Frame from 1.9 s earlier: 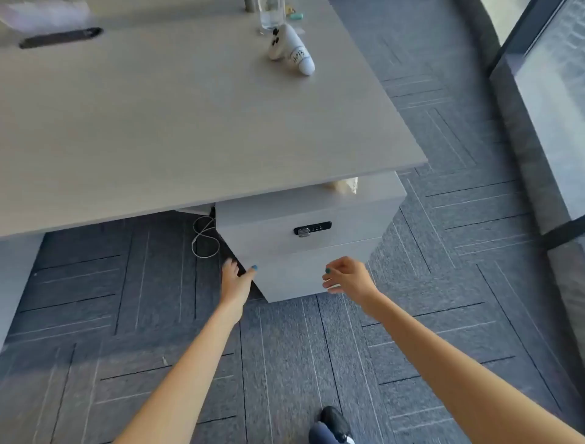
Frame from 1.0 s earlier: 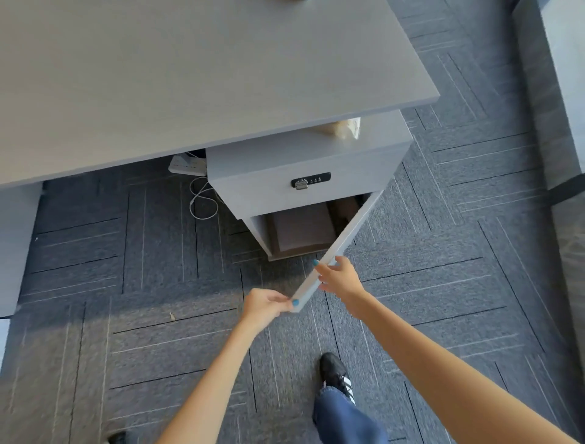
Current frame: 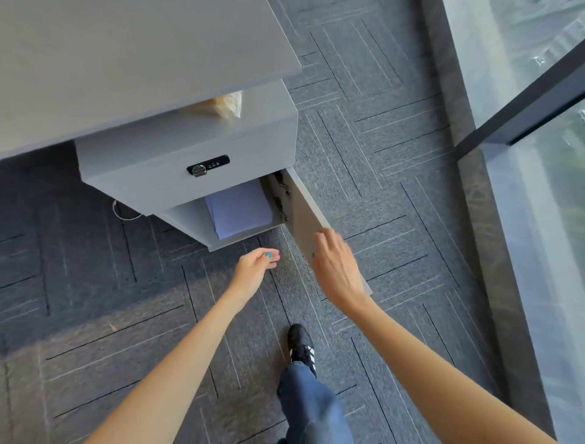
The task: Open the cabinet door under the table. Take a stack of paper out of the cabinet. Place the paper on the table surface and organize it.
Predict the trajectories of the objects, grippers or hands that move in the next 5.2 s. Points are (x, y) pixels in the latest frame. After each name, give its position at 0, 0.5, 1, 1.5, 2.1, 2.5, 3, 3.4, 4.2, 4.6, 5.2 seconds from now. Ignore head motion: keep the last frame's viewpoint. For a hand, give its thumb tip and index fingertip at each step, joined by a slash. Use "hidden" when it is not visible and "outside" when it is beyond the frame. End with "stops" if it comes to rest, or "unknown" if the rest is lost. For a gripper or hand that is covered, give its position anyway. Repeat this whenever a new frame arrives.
gray cabinet door: (315, 229) (326, 246) stops
stack of white paper: (239, 209) (239, 209) (239, 209) (233, 203) (234, 202) (230, 202) (227, 210) (215, 235) hidden hidden hidden
left hand: (266, 257)/(279, 254) (239, 224)/(248, 224) (224, 213)/(220, 208) (227, 209)/(217, 215) (224, 211)/(216, 206) (218, 213)/(212, 204) (215, 223)/(209, 213) (203, 264)/(195, 250) outside/(38, 425) outside outside
right hand: (323, 257)/(318, 244) (275, 229)/(270, 226) (254, 210)/(257, 210) (258, 211)/(261, 205) (258, 207)/(265, 198) (251, 200)/(258, 201) (260, 205)/(264, 200) (267, 241)/(271, 233) (263, 413)/(272, 414) (141, 278)/(135, 278) outside

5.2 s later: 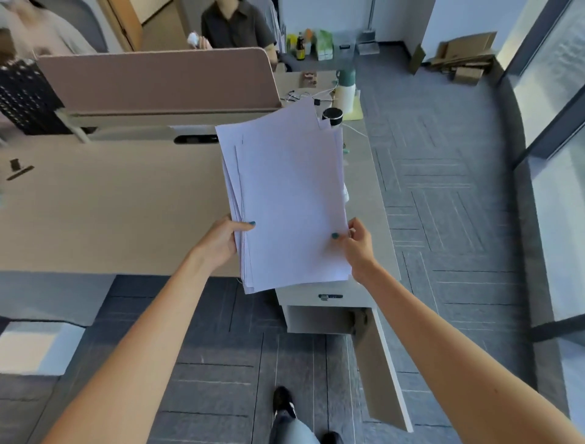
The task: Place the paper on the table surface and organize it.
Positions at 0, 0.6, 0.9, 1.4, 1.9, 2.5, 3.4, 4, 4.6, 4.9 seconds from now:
stack of white paper: (288, 200) (271, 147) (268, 153) (263, 148) (267, 148) (266, 147) (262, 149) (265, 150) (248, 161) (243, 168)
left hand: (258, 227)/(258, 217) (249, 169)/(250, 163) (245, 167)/(246, 158) (239, 148)/(239, 135) (246, 141)/(247, 131) (230, 133)/(228, 110) (244, 144)/(250, 141) (243, 147)/(251, 137) (231, 132)/(237, 133) (226, 144)/(234, 143)
right hand: (340, 242)/(347, 235) (307, 188)/(313, 184) (303, 179)/(304, 180) (289, 158)/(289, 153) (286, 153)/(286, 143) (285, 147)/(289, 143) (295, 125)/(291, 109) (284, 151)/(282, 139) (265, 147)/(261, 140) (257, 148)/(255, 146)

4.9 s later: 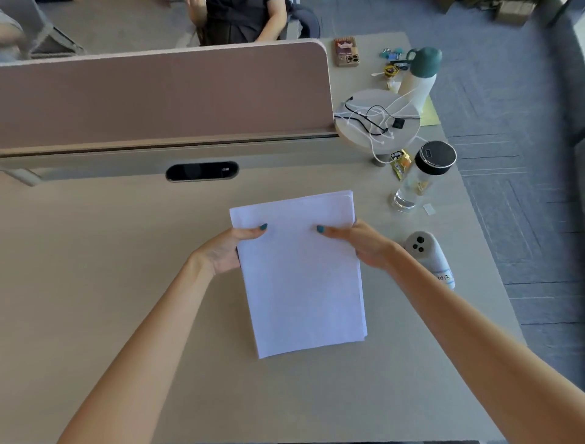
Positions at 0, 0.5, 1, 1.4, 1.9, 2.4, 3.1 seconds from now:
left hand: (268, 230)/(280, 228) (275, 219)/(268, 220) (255, 229)/(246, 221) (250, 280)/(241, 265) (258, 337)/(245, 296) (258, 337)/(246, 303) (276, 296)/(272, 268)
right hand: (320, 233)/(314, 226) (330, 223)/(337, 235) (332, 244)/(339, 232) (333, 294)/(339, 274) (325, 345)/(341, 296) (334, 334)/(342, 301) (311, 296)/(314, 273)

